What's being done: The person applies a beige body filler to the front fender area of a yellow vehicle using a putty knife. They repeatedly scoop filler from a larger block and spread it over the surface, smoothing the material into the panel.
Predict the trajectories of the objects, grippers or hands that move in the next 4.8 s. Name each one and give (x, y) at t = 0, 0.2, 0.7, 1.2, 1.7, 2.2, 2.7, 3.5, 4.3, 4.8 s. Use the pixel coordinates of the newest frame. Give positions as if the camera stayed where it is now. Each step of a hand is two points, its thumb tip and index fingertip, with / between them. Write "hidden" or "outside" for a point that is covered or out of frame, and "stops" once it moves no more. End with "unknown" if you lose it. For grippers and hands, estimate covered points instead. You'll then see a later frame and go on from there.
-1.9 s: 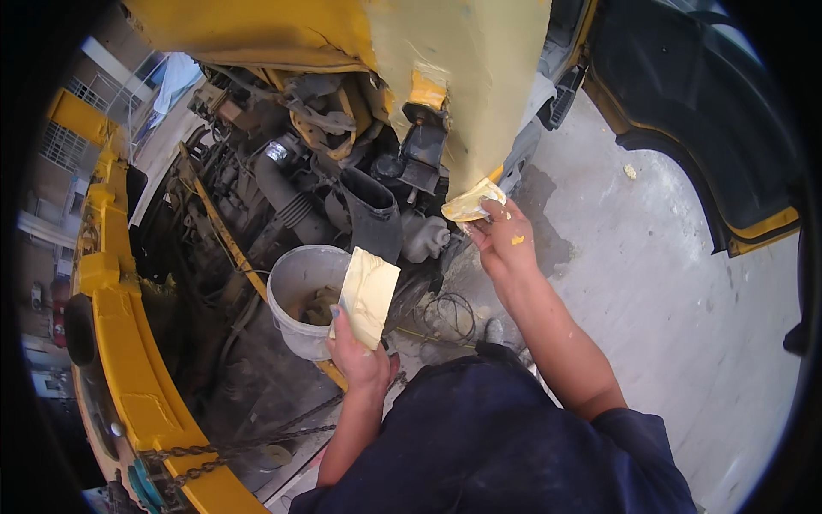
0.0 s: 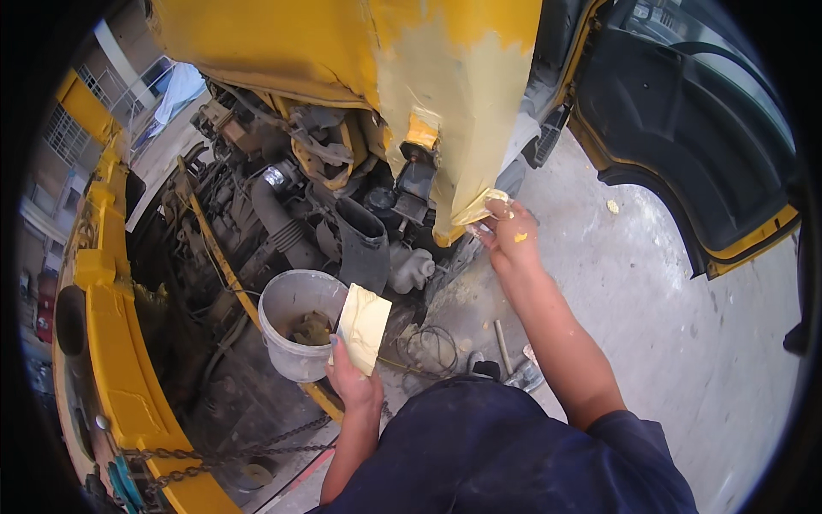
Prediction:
small yellow filler spreader: (477, 207) (491, 172) (561, 90) (501, 176) (460, 226) (433, 292) (460, 269) (462, 259) (464, 261) (449, 250)
wide scraper loaded with beige filler: (362, 328) (365, 325) (370, 320) (371, 327) (359, 336) (395, 332) (378, 328) (375, 340) stops
left hand: (331, 337)/(349, 319) (333, 335)/(352, 317) (337, 329)/(357, 309) (337, 338)/(355, 319) (329, 346)/(341, 328) (353, 337)/(383, 317) (339, 334)/(364, 309) (336, 346)/(358, 323) (345, 344)/(366, 322) (340, 346)/(367, 324)
right hand: (488, 201)/(486, 196) (508, 164)/(502, 160) (571, 110)/(571, 77) (497, 220)/(464, 195) (459, 259)/(444, 237) (438, 302)/(435, 268) (465, 268)/(461, 251) (474, 260)/(473, 252) (474, 261)/(475, 253) (463, 256)/(461, 244)

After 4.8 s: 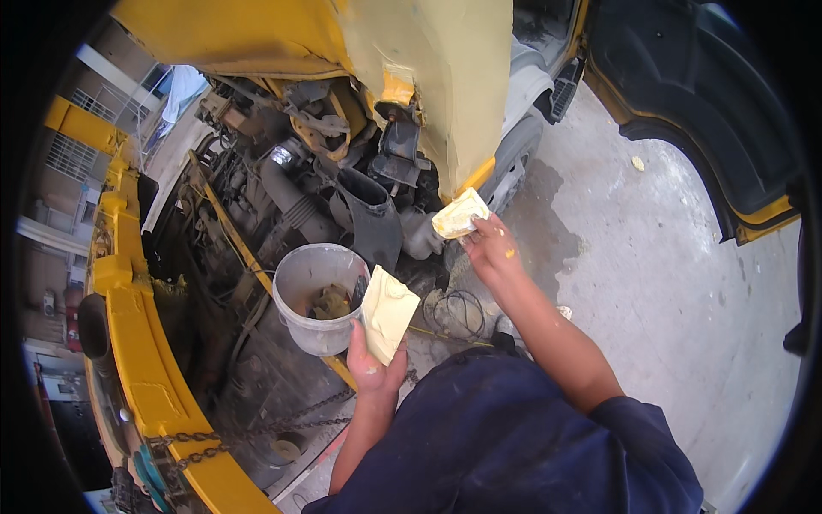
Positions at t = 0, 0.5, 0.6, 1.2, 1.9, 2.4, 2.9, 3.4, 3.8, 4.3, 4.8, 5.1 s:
small yellow filler spreader: (460, 213) (466, 268) (469, 280) (479, 268) (482, 177) (482, 170) (485, 175) (491, 183) (480, 177) (465, 197) (490, 179) (476, 178)
wide scraper loaded with beige filler: (388, 312) (418, 285) (418, 280) (431, 262) (384, 287) (392, 289) (395, 286) (399, 288) (396, 291) (393, 291) (389, 293) (385, 295)
left hand: (348, 320)/(375, 295) (377, 288)/(403, 265) (377, 285)/(403, 261) (393, 276)/(412, 258) (353, 295)/(370, 277) (363, 294)/(379, 279) (368, 294)/(385, 279) (369, 295)/(386, 280) (365, 296)/(380, 282) (360, 296)/(376, 283) (357, 301)/(373, 286) (357, 304)/(372, 288)
right hand: (474, 219)/(472, 205) (475, 282)/(464, 256) (476, 290)/(463, 269) (486, 297)/(470, 280) (495, 174)/(487, 169) (491, 162)/(482, 159) (494, 166)/(485, 164) (506, 176)/(495, 174) (493, 169)/(483, 165) (478, 191)/(470, 188) (504, 174)/(495, 170) (487, 168)/(479, 166)

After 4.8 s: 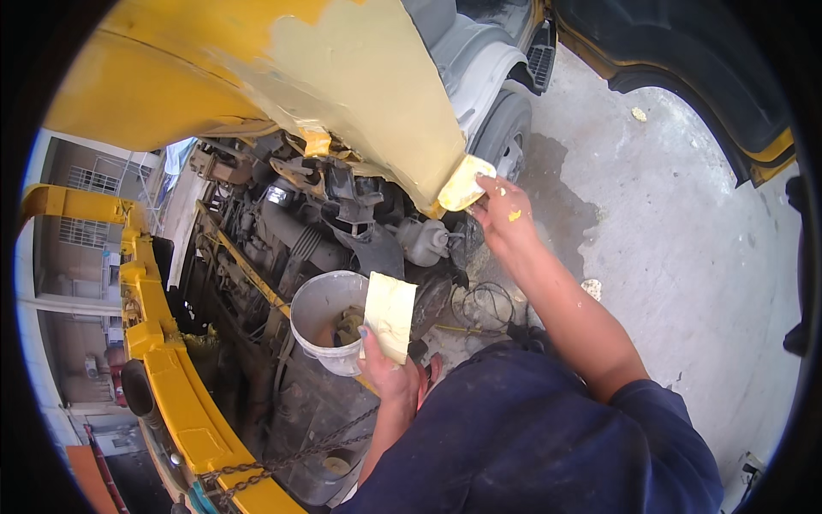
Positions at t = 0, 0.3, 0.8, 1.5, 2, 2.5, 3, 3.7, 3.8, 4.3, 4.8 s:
small yellow filler spreader: (465, 182) (448, 186) (473, 174) (484, 127) (479, 162) (466, 109) outside (492, 234) (509, 183) (452, 271) (467, 69)
wide scraper loaded with beige filler: (388, 316) (386, 318) (387, 316) (390, 313) (395, 317) (420, 311) (431, 302) (433, 256) (434, 252) (418, 250) (349, 289)
left hand: (359, 330)/(373, 312) (360, 332)/(373, 314) (361, 330)/(375, 312) (360, 329)/(375, 307) (367, 330)/(380, 311) (393, 326)/(402, 309) (401, 322)/(413, 296) (387, 289)/(405, 247) (395, 289)/(411, 250) (392, 294)/(416, 267) (313, 326)/(336, 290)
right hand: (477, 175)/(468, 171) (455, 174)/(450, 172) (485, 164)/(479, 159) (503, 119)/(491, 111) (481, 148)/(472, 145) (469, 90)/(453, 91) outside (511, 232)/(484, 216) (525, 208)/(502, 185) (484, 292)/(443, 285) (478, 75)/(465, 58)

